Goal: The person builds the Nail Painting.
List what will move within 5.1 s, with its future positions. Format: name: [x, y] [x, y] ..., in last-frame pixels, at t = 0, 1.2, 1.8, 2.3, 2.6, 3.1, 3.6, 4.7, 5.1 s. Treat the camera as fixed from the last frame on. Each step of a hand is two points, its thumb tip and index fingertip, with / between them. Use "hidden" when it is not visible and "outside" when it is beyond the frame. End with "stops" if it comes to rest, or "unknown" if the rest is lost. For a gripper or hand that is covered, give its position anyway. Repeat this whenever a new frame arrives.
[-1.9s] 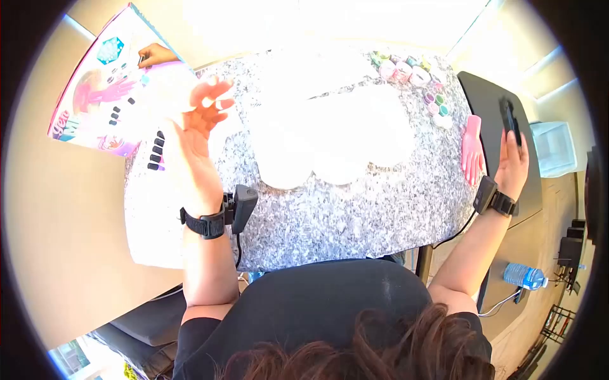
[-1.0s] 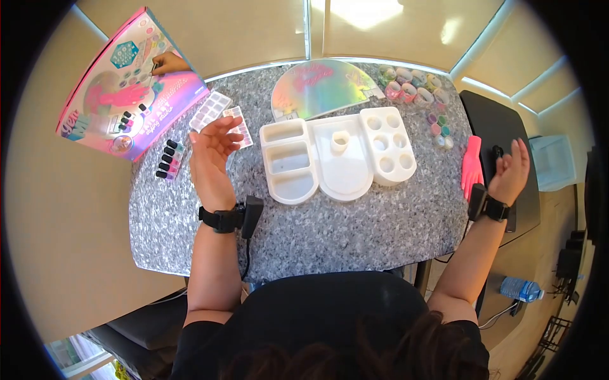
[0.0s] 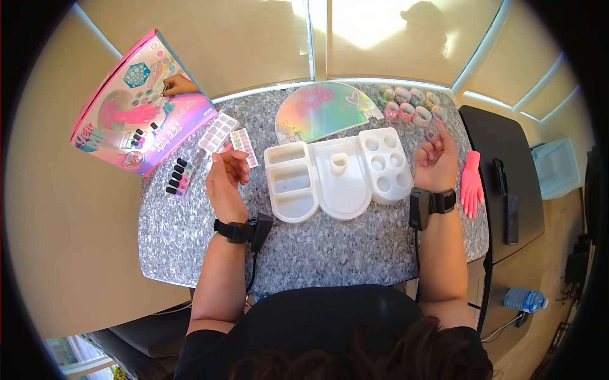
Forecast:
purple glitter pot: hidden hidden hidden hidden hidden hidden [410, 127] [372, 146] [372, 146]
left hand: [209, 151]/[243, 154] [209, 150]/[237, 168] [213, 149]/[239, 166] unknown
right hand: [441, 123]/[441, 137] [422, 130]/[421, 132] [424, 129]/[423, 131] [424, 130]/[423, 132] [425, 129]/[424, 132] [426, 131]/[431, 122] [413, 134]/[413, 120] [432, 129]/[439, 123] [416, 135]/[418, 124]

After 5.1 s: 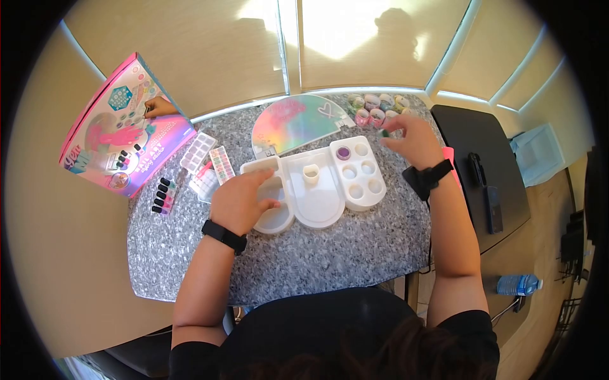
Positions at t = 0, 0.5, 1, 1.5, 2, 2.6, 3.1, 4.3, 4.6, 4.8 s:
green glitter pot: [385, 133] [362, 148] stops
pink glitter pot: [408, 148] [408, 148] [409, 148] [355, 168] [352, 169] [350, 174] stops
teal glitter pot: hidden hidden [417, 149] [417, 149] [417, 149] [418, 147] [375, 160] [369, 171] stops
silver glitter pot: hidden hidden hidden [414, 160] [414, 160] hidden hidden [372, 188] [359, 191] [358, 191]
left hand: [276, 201]/[269, 168] [271, 205]/[267, 164] [264, 208]/[248, 153] [263, 210]/[242, 158] [264, 208]/[244, 163] [262, 209]/[244, 164] unknown
right hand: [387, 139]/[388, 128] [366, 154]/[362, 140] [407, 150]/[406, 143] [355, 170]/[356, 163] [354, 174]/[352, 166] [407, 148]/[409, 139] [379, 164]/[379, 152] [373, 193]/[374, 179] [359, 196]/[359, 184] [358, 196]/[358, 185]

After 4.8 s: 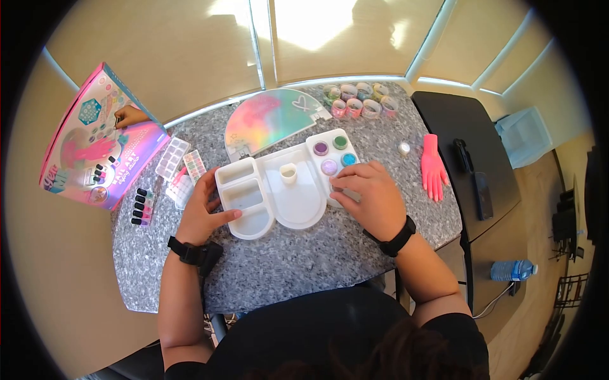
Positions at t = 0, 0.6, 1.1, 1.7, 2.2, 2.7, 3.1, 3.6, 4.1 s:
white glitter pot: [404, 148] [398, 154] [358, 180] [357, 187] hidden hidden hidden hidden [352, 192]
purple nail polish bottle: [140, 221] [140, 221] [140, 221] [138, 227] [136, 230] [226, 219] [223, 212] stops
hot pink nail polish bottle: [141, 214] [141, 214] [141, 214] [141, 214] [141, 214] [141, 214] [141, 214] [141, 214] [152, 222]
left hand: [240, 212]/[219, 167] [240, 212]/[219, 168] [240, 211]/[218, 166] [163, 199]/[137, 180] [149, 225]/[137, 228] [228, 227]/[219, 216] [225, 218]/[215, 207] [148, 214]/[132, 200] [163, 228]/[152, 220]
right hand: [338, 192]/[337, 181] [400, 159]/[400, 147] [361, 185]/[363, 171] [360, 196]/[362, 178] [349, 210]/[338, 184] [347, 210]/[335, 188] [343, 213]/[333, 191] [344, 213]/[333, 192] [351, 188]/[349, 171]

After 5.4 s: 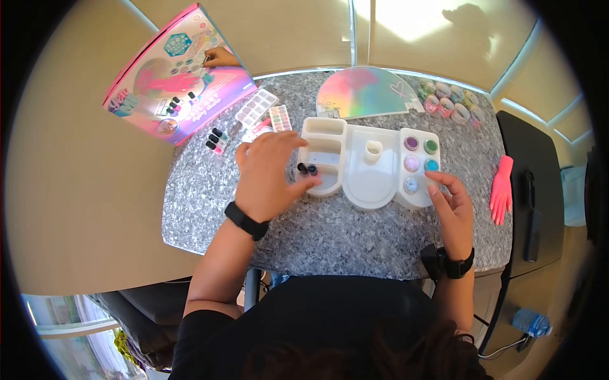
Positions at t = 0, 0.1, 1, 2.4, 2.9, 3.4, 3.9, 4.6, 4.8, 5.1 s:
light pink nail polish bottle: [214, 147] [221, 149] [313, 171] [321, 171] stops
white nail polish bottle: [217, 141] [217, 141] [217, 141] [259, 153] [326, 170] stops
mint nail polish bottle: [220, 134] [220, 134] [220, 134] [220, 134] [220, 134] [220, 134] [220, 134] [275, 164] [302, 182] [313, 184]
left hand: [307, 171]/[298, 147] [275, 153]/[258, 130] [314, 170]/[309, 160] [270, 160]/[255, 149] [333, 179]/[329, 164] [334, 181]/[329, 162] [234, 121]/[212, 107] [280, 168]/[270, 157] [308, 190]/[299, 173] [317, 191]/[311, 180]
right hand: [431, 187]/[429, 174] [431, 189]/[429, 176] [429, 194]/[429, 181] [418, 215]/[421, 187] [418, 216]/[421, 187] unknown

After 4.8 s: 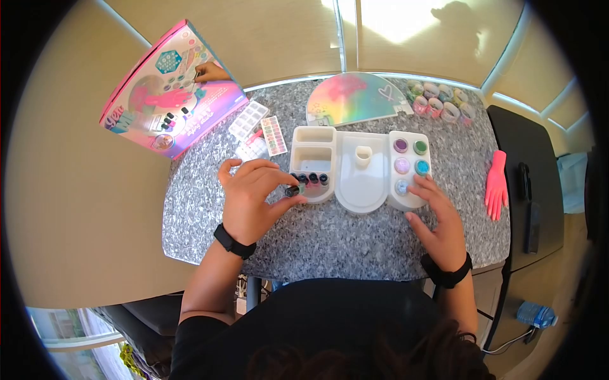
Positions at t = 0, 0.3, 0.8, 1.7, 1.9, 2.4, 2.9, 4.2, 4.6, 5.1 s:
green and purple coiled strips: [423, 89] [423, 89] [423, 89] [423, 89] [423, 89] [416, 94] [365, 203] [357, 229] stops
left hand: [301, 199]/[290, 182] [310, 199]/[303, 189] [312, 193]/[296, 190] [305, 206]/[297, 196] [304, 206]/[295, 198] [295, 212]/[281, 205] [318, 236]/[315, 231] [349, 247]/[346, 227] [340, 241]/[344, 230] [323, 242]/[321, 235]

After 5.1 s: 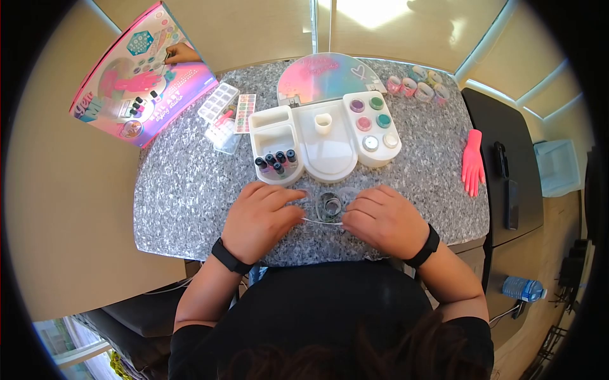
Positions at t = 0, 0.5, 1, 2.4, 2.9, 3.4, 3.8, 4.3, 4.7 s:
blue and yellow coiled strips: [426, 75] [426, 75] [426, 75] [426, 75] [426, 75] [417, 76] [409, 62] [363, 200] [335, 206]
left hand: [298, 220]/[297, 213] [323, 222]/[322, 193] [332, 223]/[335, 204] [321, 228]/[324, 197] [319, 231]/[329, 209] [315, 219]/[319, 196] [313, 218]/[316, 195] [318, 220]/[322, 198] [320, 223]/[326, 211]
right hand: [351, 226]/[349, 219] [354, 227]/[357, 216] [352, 226]/[355, 213] [349, 213]/[318, 197] [376, 183]/[350, 152] [425, 78]/[424, 73] [424, 70]/[415, 61] [381, 207]/[376, 205] [360, 216]/[354, 211]

